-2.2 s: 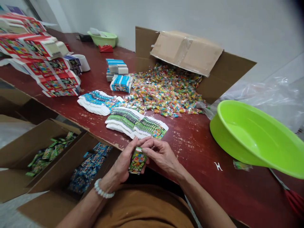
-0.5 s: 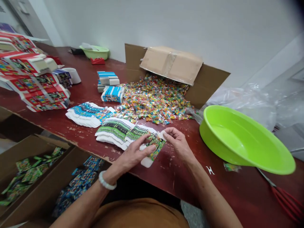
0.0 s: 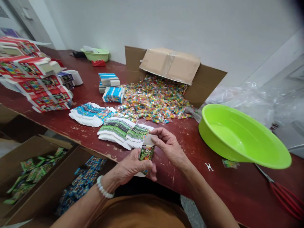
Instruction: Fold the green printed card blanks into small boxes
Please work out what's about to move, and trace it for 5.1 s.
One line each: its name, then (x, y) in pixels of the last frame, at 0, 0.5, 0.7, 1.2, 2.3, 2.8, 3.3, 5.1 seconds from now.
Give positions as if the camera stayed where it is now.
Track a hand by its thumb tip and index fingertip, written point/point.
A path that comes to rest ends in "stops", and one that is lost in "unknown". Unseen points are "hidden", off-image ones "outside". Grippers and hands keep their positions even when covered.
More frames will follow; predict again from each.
green printed card box: (147, 154) (148, 147) (147, 151) (142, 161) (141, 162) (117, 197) (134, 161) hidden
small colourful candy packet: hidden hidden hidden hidden hidden (171, 121) (142, 144) hidden
left hand: (156, 165)/(155, 173) (153, 151)/(147, 139) (148, 150)/(139, 135) (145, 147)/(141, 142) (146, 152)/(146, 146) (116, 200)/(119, 190) (143, 164)/(144, 152) unknown
right hand: (153, 138)/(152, 133) (152, 142)/(151, 144) (151, 142)/(153, 135) (146, 144)/(148, 141) (155, 133)/(153, 133) (169, 121)/(170, 121) (147, 143)/(147, 145) (153, 137)/(155, 131)

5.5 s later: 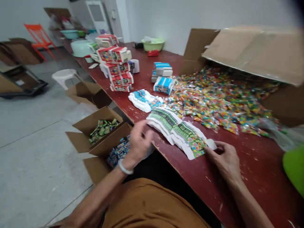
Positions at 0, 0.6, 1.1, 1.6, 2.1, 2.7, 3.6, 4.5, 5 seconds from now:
green printed card box: (199, 148) (194, 160) (187, 155) (182, 162) (186, 152) (185, 150) (179, 158) (181, 161) (179, 172)
left hand: (149, 130)/(149, 122) (215, 177)/(200, 183) (206, 168)/(202, 167) (205, 170)/(193, 176) (205, 169)/(193, 166) (190, 153)/(178, 131) (184, 138)/(191, 154) (187, 142)/(191, 163) (189, 158)/(186, 149)

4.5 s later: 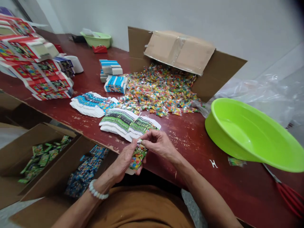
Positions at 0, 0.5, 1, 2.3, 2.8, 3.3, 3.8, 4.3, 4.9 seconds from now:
green printed card box: (137, 158) (138, 168) hidden (131, 162) (127, 158) hidden hidden hidden hidden
green printed card box: hidden hidden (150, 131) (150, 131) (150, 131) (150, 131) (151, 132) (153, 141) (152, 139)
left hand: (137, 139)/(147, 155) (142, 152)/(143, 144) unknown
right hand: (141, 141)/(143, 142) (153, 133)/(149, 130) (178, 114)/(179, 114) (135, 149)/(134, 152) (134, 153)/(131, 145) (156, 126)/(159, 121) (161, 126)/(161, 126) (161, 125)/(162, 125) (154, 133)/(162, 123)

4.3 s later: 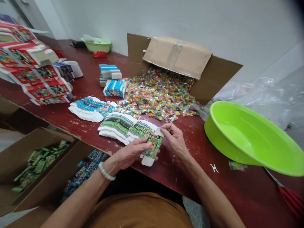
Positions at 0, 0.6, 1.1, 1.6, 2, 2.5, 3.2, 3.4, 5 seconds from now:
green printed card box: (152, 146) (151, 145) (149, 154) (144, 150) (144, 165) (146, 167) (144, 154) (142, 159) (110, 196)
green printed card box: hidden hidden (153, 149) (172, 157) (171, 153) stops
left hand: (154, 143)/(157, 142) (149, 135)/(161, 152) (149, 138)/(162, 151) (149, 161)/(154, 152) (153, 179)/(156, 170) (157, 177)/(156, 166) (147, 154)/(135, 136) (145, 151)/(139, 143) (110, 167)/(131, 153)
right hand: (161, 129)/(161, 130) (153, 138)/(161, 128) (159, 142)/(162, 143) (159, 141)/(161, 139) (151, 157)/(152, 156) (156, 172)/(150, 162) (148, 145)/(153, 134) (148, 144)/(148, 144) (120, 179)/(124, 162)

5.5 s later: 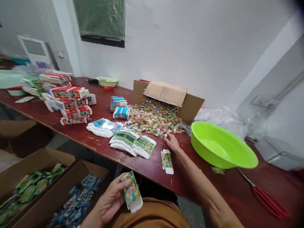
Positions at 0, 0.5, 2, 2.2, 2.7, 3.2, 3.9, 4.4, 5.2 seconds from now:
green printed card box: (132, 191) (126, 174) (139, 160) (139, 159) (136, 158) hidden hidden hidden hidden
green printed card box: (167, 161) (167, 161) (167, 161) (167, 161) (167, 161) (167, 162) (157, 160) (147, 160) (145, 155)
left hand: (132, 178)/(131, 173) (131, 174)/(132, 171) (138, 143)/(145, 146) (139, 143)/(146, 148) (140, 146)/(143, 148) (74, 135)/(62, 133) (162, 160)/(164, 162) (155, 159)/(153, 163) (153, 155)/(152, 157)

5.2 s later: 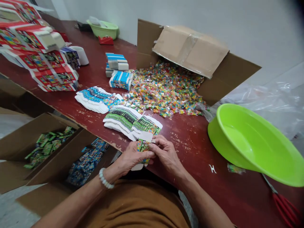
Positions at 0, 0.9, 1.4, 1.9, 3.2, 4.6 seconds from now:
green printed card box: (143, 151) (141, 153) (141, 151) (144, 150) (131, 158) (136, 150)
left hand: (156, 152)/(153, 150) (145, 141)/(142, 132) (141, 132)/(151, 137) (145, 133)/(154, 146) (137, 158)/(138, 154) (139, 135)/(144, 134)
right hand: (150, 144)/(150, 147) (146, 140)/(148, 138) (145, 139)/(146, 138) (148, 139)/(151, 141) (162, 123)/(158, 123) (149, 137)/(149, 128)

